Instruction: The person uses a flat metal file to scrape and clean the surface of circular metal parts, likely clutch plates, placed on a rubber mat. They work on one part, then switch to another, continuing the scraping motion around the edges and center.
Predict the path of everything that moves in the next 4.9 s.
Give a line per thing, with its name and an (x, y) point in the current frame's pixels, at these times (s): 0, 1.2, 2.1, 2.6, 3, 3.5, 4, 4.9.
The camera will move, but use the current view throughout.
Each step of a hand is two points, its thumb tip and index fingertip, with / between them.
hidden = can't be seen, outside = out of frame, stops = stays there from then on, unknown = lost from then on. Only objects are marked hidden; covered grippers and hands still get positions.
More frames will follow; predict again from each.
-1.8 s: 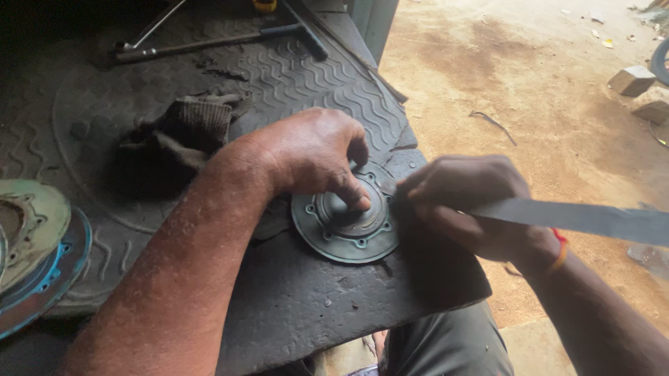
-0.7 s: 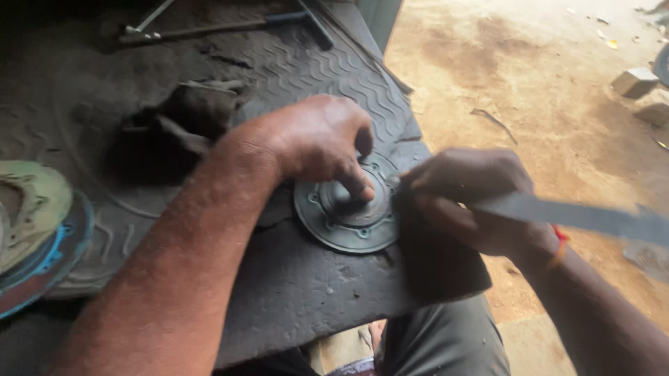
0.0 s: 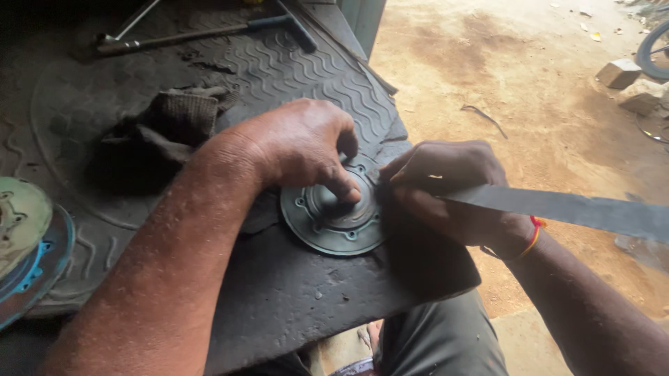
grey-green round metal plate with domed center: (338, 204) (342, 205) (325, 210) (330, 206) (332, 209) stops
long flat metal hacksaw blade: (528, 204) (536, 221) (527, 261) (533, 259) (524, 262) (512, 260) stops
left hand: (364, 199)/(348, 153) (364, 202)/(346, 149) (338, 208)/(356, 156) (341, 206)/(328, 147) (337, 213)/(319, 162) (341, 214)/(326, 153) (341, 213)/(324, 158) (348, 216)/(332, 149)
right hand: (411, 193)/(414, 187) (407, 184)/(408, 180) (409, 220)/(415, 210) (413, 216)/(416, 208) (411, 219)/(417, 210) stops

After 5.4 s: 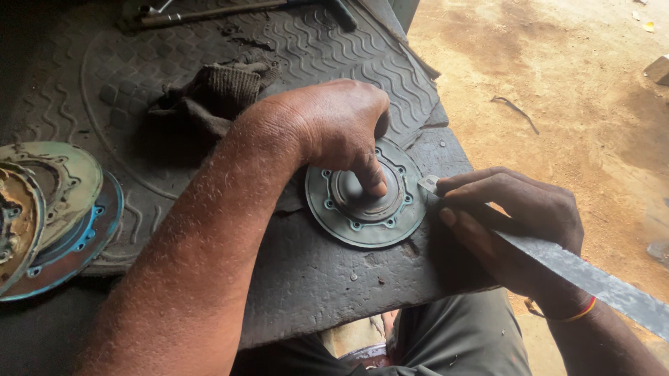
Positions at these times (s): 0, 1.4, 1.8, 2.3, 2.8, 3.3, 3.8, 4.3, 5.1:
long flat metal hacksaw blade: (544, 252) (542, 250) (543, 252) (543, 253) (550, 256) (554, 254) (559, 260) (544, 293) (539, 284)
left hand: (377, 199)/(370, 135) (375, 194)/(367, 152) (381, 197)/(369, 156) (378, 196)/(371, 155) (390, 201)/(392, 137) (394, 207)/(402, 159) stops
right hand: (447, 210)/(450, 201) (449, 209)/(452, 201) (451, 210)/(453, 201) (451, 212)/(452, 202) (456, 208)/(461, 204) (455, 211)/(464, 208) (452, 210)/(458, 204) (447, 226)/(452, 218) (442, 230)/(447, 215)

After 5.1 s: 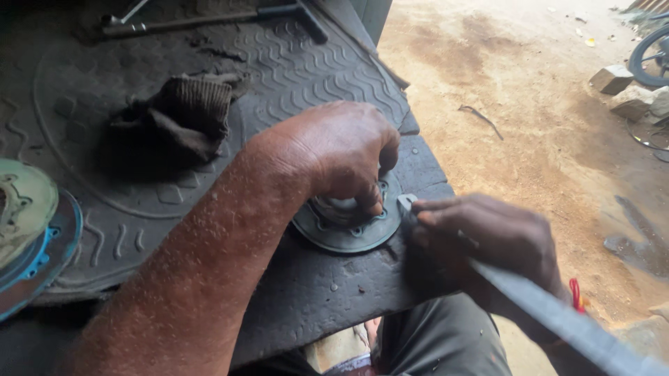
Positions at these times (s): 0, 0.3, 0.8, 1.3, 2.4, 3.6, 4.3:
long flat metal hacksaw blade: (517, 290) (507, 306) (516, 289) (525, 278) (536, 177) (534, 166) (537, 201)
right hand: (424, 240)/(428, 225) (426, 239)/(426, 227) (425, 233)/(423, 220) (429, 220)/(432, 210) (424, 183)/(416, 177) (414, 180)/(407, 173) (429, 210)/(421, 202)

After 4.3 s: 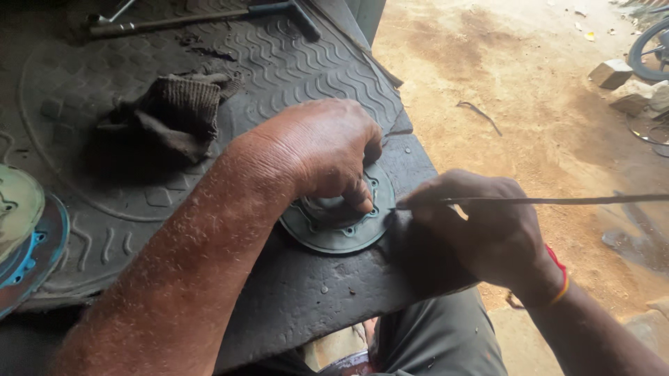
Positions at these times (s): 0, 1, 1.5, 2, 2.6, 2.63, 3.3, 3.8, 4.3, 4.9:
grey-green round metal plate with domed center: (337, 204) (339, 200) (330, 201) (333, 183) (330, 181) (331, 181) stops
long flat metal hacksaw blade: (528, 201) (540, 171) (544, 200) (542, 219) (531, 224) (530, 225) (527, 228) (523, 230) (521, 226) (521, 212)
left hand: (368, 214)/(363, 168) (369, 211)/(364, 165) (364, 205)/(346, 136) (362, 135)/(356, 130) (361, 128)/(357, 126) (365, 130)/(356, 126) (380, 152)/(357, 131) (379, 151)/(357, 132) (375, 141)/(363, 129) (373, 130)/(364, 127)
right hand: (421, 210)/(412, 202) (431, 184)/(418, 184) (440, 193)/(429, 185) (432, 202)/(427, 194) (428, 205)/(422, 195) (429, 205)/(423, 195) (430, 206)/(422, 196) (432, 208)/(425, 196) (432, 209)/(424, 195) (447, 205)/(429, 190)

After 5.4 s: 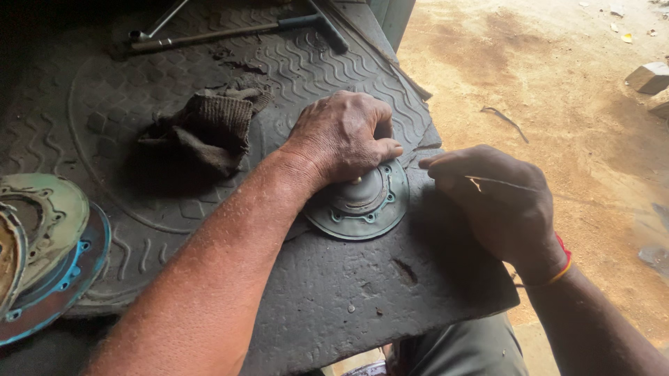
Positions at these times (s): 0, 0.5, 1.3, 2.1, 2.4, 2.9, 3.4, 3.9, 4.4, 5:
grey-green round metal plate with domed center: (355, 190) (352, 190) (352, 185) (343, 186) (367, 92) (361, 140) (357, 162) (363, 164) (369, 176) (359, 159)
long flat metal hacksaw blade: (538, 191) (545, 214) (546, 149) (578, 204) (598, 212) (585, 229) (569, 228) (567, 225) (563, 217) (565, 218)
left hand: (397, 150)/(383, 142) (400, 150)/(385, 140) (398, 145)/(381, 137) (370, 139)/(360, 116) (391, 62)/(388, 35) (373, 85)/(373, 80) (367, 136)/(346, 101) (380, 118)/(356, 109) (372, 158)/(346, 134) (358, 139)/(339, 125)
right hand: (450, 177)/(434, 171) (432, 200)/(421, 187) (424, 188)/(404, 177) (468, 179)/(454, 166) (511, 177)/(488, 158) (470, 183)/(472, 166) (459, 191)/(460, 171) (451, 198)/(451, 179) (454, 192)/(455, 177) (451, 190)/(452, 180)

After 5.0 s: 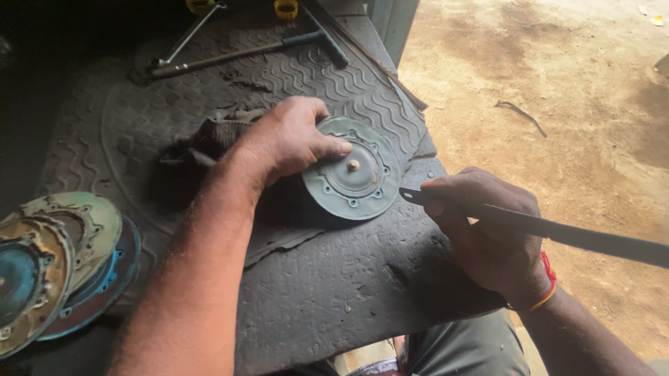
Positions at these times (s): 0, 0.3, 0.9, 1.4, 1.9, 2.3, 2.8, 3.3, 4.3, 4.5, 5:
grey-green round metal plate with domed center: (351, 169) (355, 170) (354, 180) (353, 183) (351, 177) (353, 175) (353, 174) (355, 175) stops
long flat metal hacksaw blade: (533, 225) (534, 224) (531, 221) (529, 222) (535, 214) (440, 138) (395, 193) (380, 203) (515, 147) (533, 219) (457, 290)
left hand: (348, 152)/(332, 138) (349, 144)/(334, 135) (348, 164)/(327, 134) (356, 186)/(364, 166) (357, 159)/(353, 138) (343, 191)/(321, 143) (344, 191)/(310, 163) (346, 187)/(306, 168) (331, 188)/(319, 162) stops
right hand: (430, 199)/(429, 190) (428, 198)/(429, 189) (426, 199)/(426, 191) (423, 198)/(424, 190) (443, 203)/(435, 193) (462, 184)/(449, 148) (419, 222)/(408, 191) (397, 240)/(386, 198) (452, 191)/(459, 166) (412, 202)/(419, 197) (386, 239)/(373, 230)

